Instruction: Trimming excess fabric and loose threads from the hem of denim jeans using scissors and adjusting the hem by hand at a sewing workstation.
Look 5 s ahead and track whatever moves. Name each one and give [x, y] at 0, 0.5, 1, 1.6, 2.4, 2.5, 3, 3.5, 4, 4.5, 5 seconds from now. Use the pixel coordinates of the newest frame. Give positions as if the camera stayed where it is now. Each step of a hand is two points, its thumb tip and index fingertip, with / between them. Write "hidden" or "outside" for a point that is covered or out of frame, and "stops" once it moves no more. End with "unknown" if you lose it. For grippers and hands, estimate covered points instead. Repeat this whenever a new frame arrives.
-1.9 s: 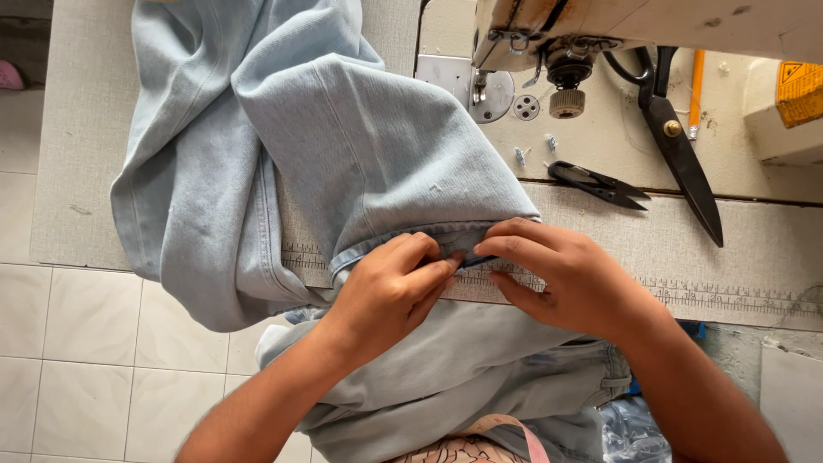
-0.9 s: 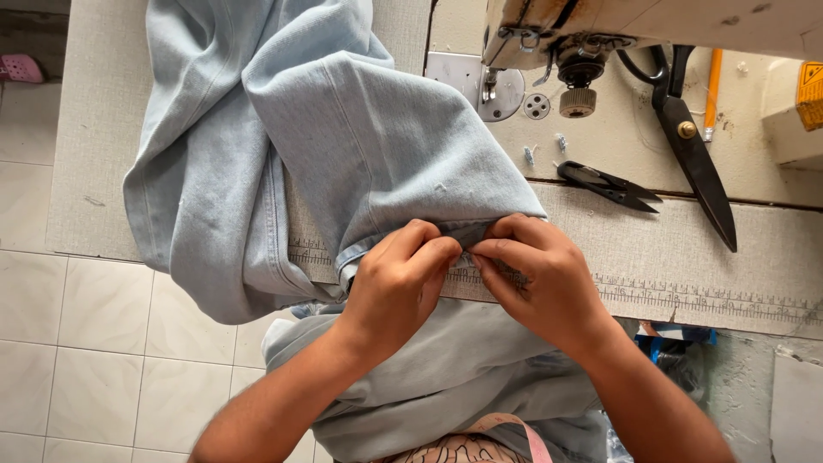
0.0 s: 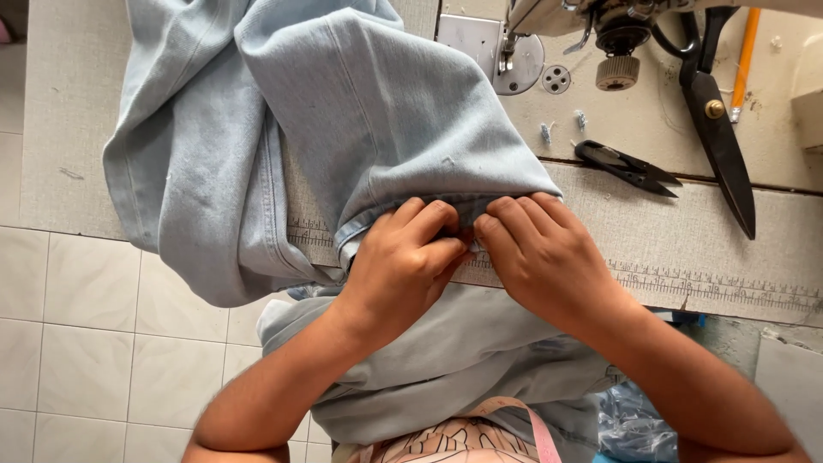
light blue denim jeans: [315, 126] [313, 130] [311, 133] [309, 135] [309, 141] [308, 141] [309, 147] [308, 150] [309, 147] stops
left hand: [464, 246]/[452, 256] [465, 247]/[459, 248] [467, 249]/[446, 250] [445, 252]/[453, 243] [331, 267]/[346, 279] [338, 273]/[348, 284] [350, 295]/[369, 288] [386, 302]/[386, 306] [403, 279]/[425, 265] [455, 262]/[458, 264] [453, 252]/[460, 256]
right hand: [489, 220]/[483, 227] [486, 229]/[486, 236] [494, 220]/[490, 223] [490, 269]/[484, 244] [437, 277]/[446, 270] [434, 269]/[437, 272] [438, 284]/[438, 284] [444, 305]/[440, 290] [483, 284]/[455, 256] [496, 275]/[473, 235] [491, 260]/[476, 226]

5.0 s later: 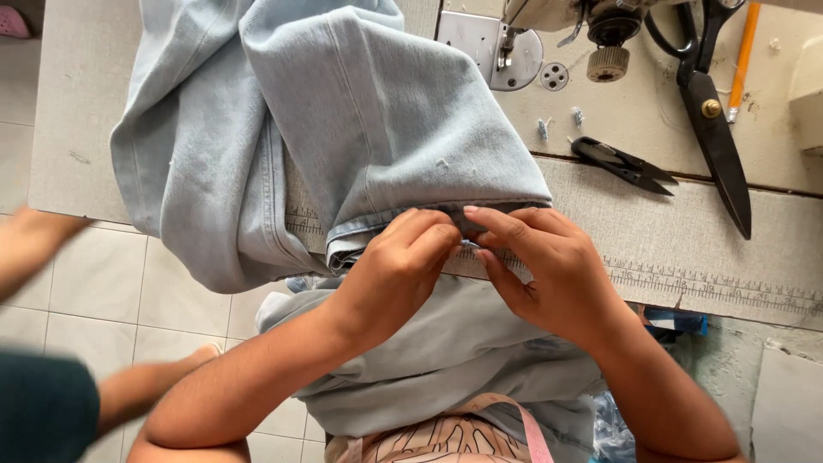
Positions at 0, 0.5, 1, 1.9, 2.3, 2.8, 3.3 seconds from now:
left hand: [447, 238]/[454, 242] [449, 228]/[455, 237] [455, 242]/[448, 240] [447, 235]/[456, 238] [451, 229]/[448, 229] [461, 237]/[445, 256] [444, 247]/[434, 268]
right hand: [485, 248]/[470, 213] [483, 230]/[466, 215] [480, 248]/[469, 226] [476, 241]/[471, 234] [475, 230]/[471, 224] [524, 204]/[520, 196] [521, 256]/[521, 252]

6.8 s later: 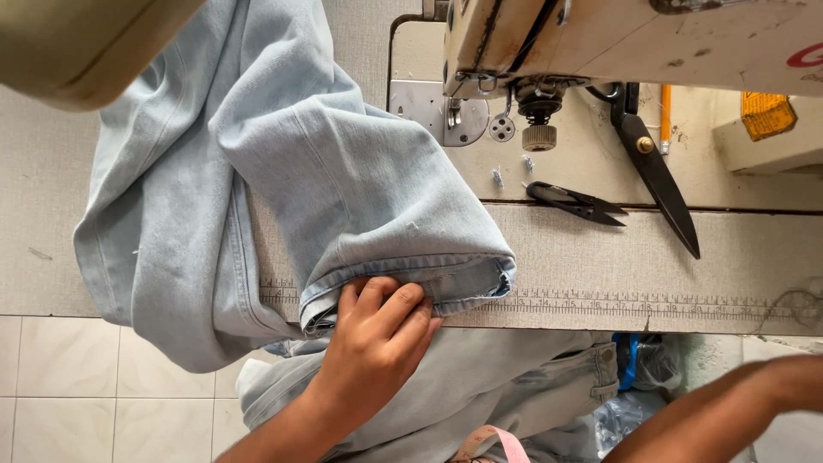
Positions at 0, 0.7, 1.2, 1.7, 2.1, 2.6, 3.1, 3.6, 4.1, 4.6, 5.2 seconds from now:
light blue denim jeans: [283, 190] [279, 189] [278, 191] [266, 190] [271, 201] [268, 202] [266, 205] [266, 207] [270, 204] [277, 198] [276, 197]
left hand: [438, 314]/[422, 316] [436, 312]/[419, 319] [433, 308]/[419, 317] [299, 311]/[297, 281] [323, 307]/[316, 272] [260, 312]/[254, 318] [296, 359]/[303, 351] [316, 340]/[322, 345] [426, 317]/[420, 325] [421, 322]/[426, 328] [427, 300]/[430, 308]
right hand: [715, 325]/[741, 308] [478, 128]/[481, 129] [520, 121]/[508, 133] [459, 300]/[454, 283] [378, 347]/[353, 321] [380, 346]/[346, 311] [385, 353]/[336, 327] [404, 352]/[357, 322] [451, 331]/[425, 283] [459, 333]/[439, 268] [456, 307]/[444, 279]

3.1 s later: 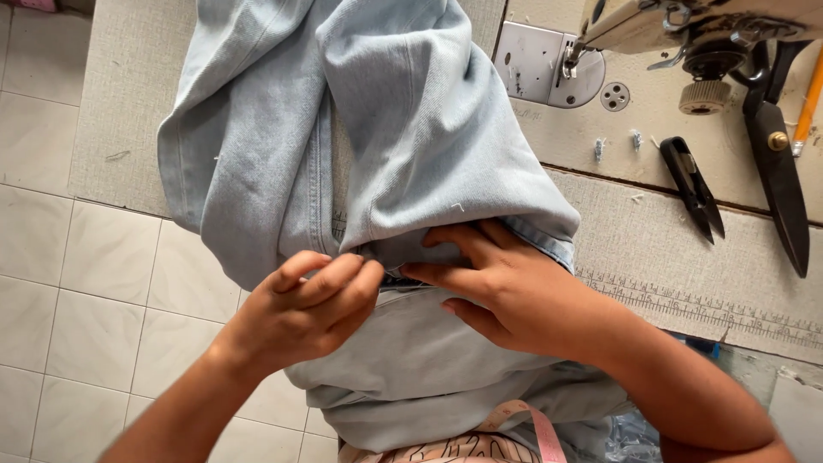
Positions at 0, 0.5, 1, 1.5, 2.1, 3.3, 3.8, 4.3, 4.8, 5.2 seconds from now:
light blue denim jeans: [360, 129] [360, 131] [366, 127] [373, 122] [373, 121] [371, 127] [373, 138] [327, 167] [356, 60] [357, 65]
left hand: [368, 290]/[371, 286] [388, 277]/[391, 284] [506, 275]/[495, 283] [497, 279]/[499, 287] [507, 259]/[507, 268] [509, 272]/[512, 256] [487, 282]/[485, 275] [429, 250]/[407, 243] [523, 222]/[511, 214] [535, 230]/[514, 224]
right hand: [448, 305]/[404, 269] [469, 308]/[427, 268] [524, 296]/[514, 239] [530, 300]/[530, 227] [532, 272]/[528, 240] [518, 270]/[529, 267] [507, 295]/[512, 267] [416, 430]/[382, 349] [532, 286]/[540, 271] [531, 255]/[527, 261]

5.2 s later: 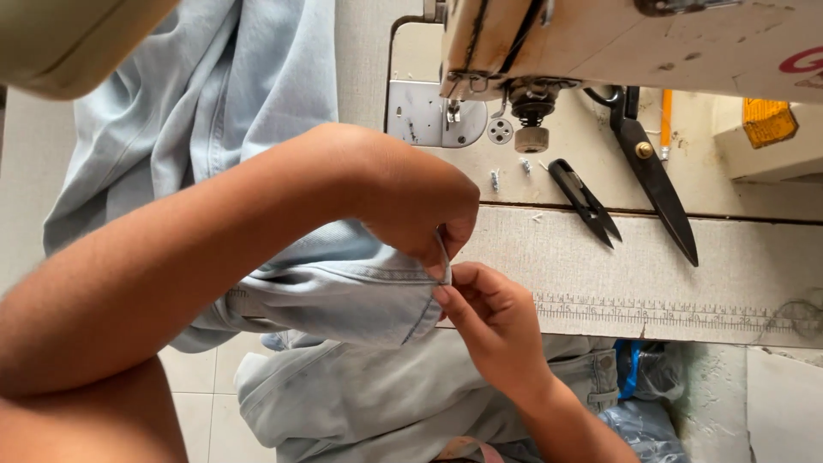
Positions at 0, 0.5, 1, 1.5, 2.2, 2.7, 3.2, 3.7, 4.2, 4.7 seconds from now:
light blue denim jeans: [238, 148] [233, 175] [233, 179] [225, 188] [224, 189] [225, 188] [223, 189] [224, 190] [228, 182] [222, 182]
left hand: [432, 268]/[413, 265] [447, 246]/[432, 250] [446, 226]/[417, 228] [440, 221]/[436, 219] [434, 216]/[436, 225] [435, 214]/[437, 223] [436, 210]/[430, 227] [434, 204]/[433, 226] [439, 211]/[432, 225] [461, 220]/[435, 230]
right hand: [440, 290]/[440, 294] [449, 269]/[447, 273] [458, 255]/[459, 243] [450, 244]/[445, 245] [454, 244]/[449, 238] [491, 234]/[487, 237] [456, 240]/[453, 242] [496, 222]/[492, 223] [450, 232]/[451, 234] [482, 237]/[484, 222]

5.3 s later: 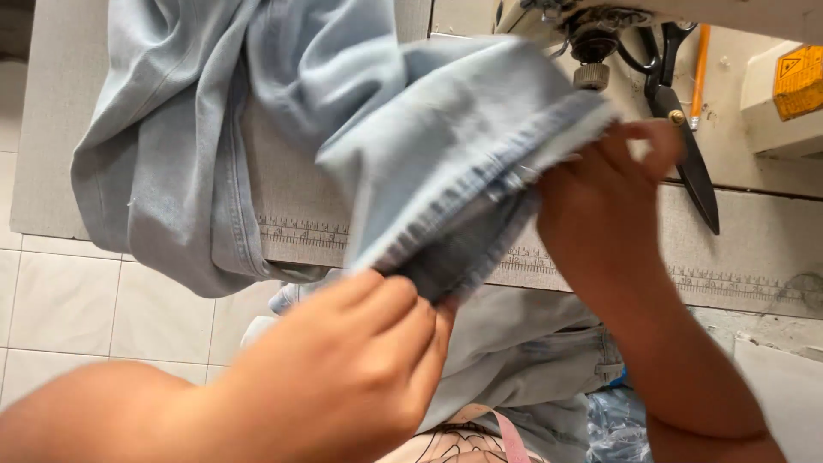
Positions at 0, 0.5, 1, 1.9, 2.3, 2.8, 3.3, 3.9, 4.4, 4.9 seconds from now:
light blue denim jeans: [328, 129] [324, 152] [319, 134] [334, 131] [331, 133] [333, 134] [328, 136] [323, 142] [321, 146] [323, 149]
left hand: [446, 336]/[428, 334] [394, 56]/[335, 95] unknown
right hand: [556, 185]/[538, 203] [537, 281]/[481, 264] [496, 243]/[489, 249] [485, 277]/[479, 264] [482, 263]/[477, 261] [479, 256]/[470, 255] [481, 263]/[469, 260] [469, 280]/[462, 266] [497, 276]/[485, 255] [508, 271]/[507, 274]

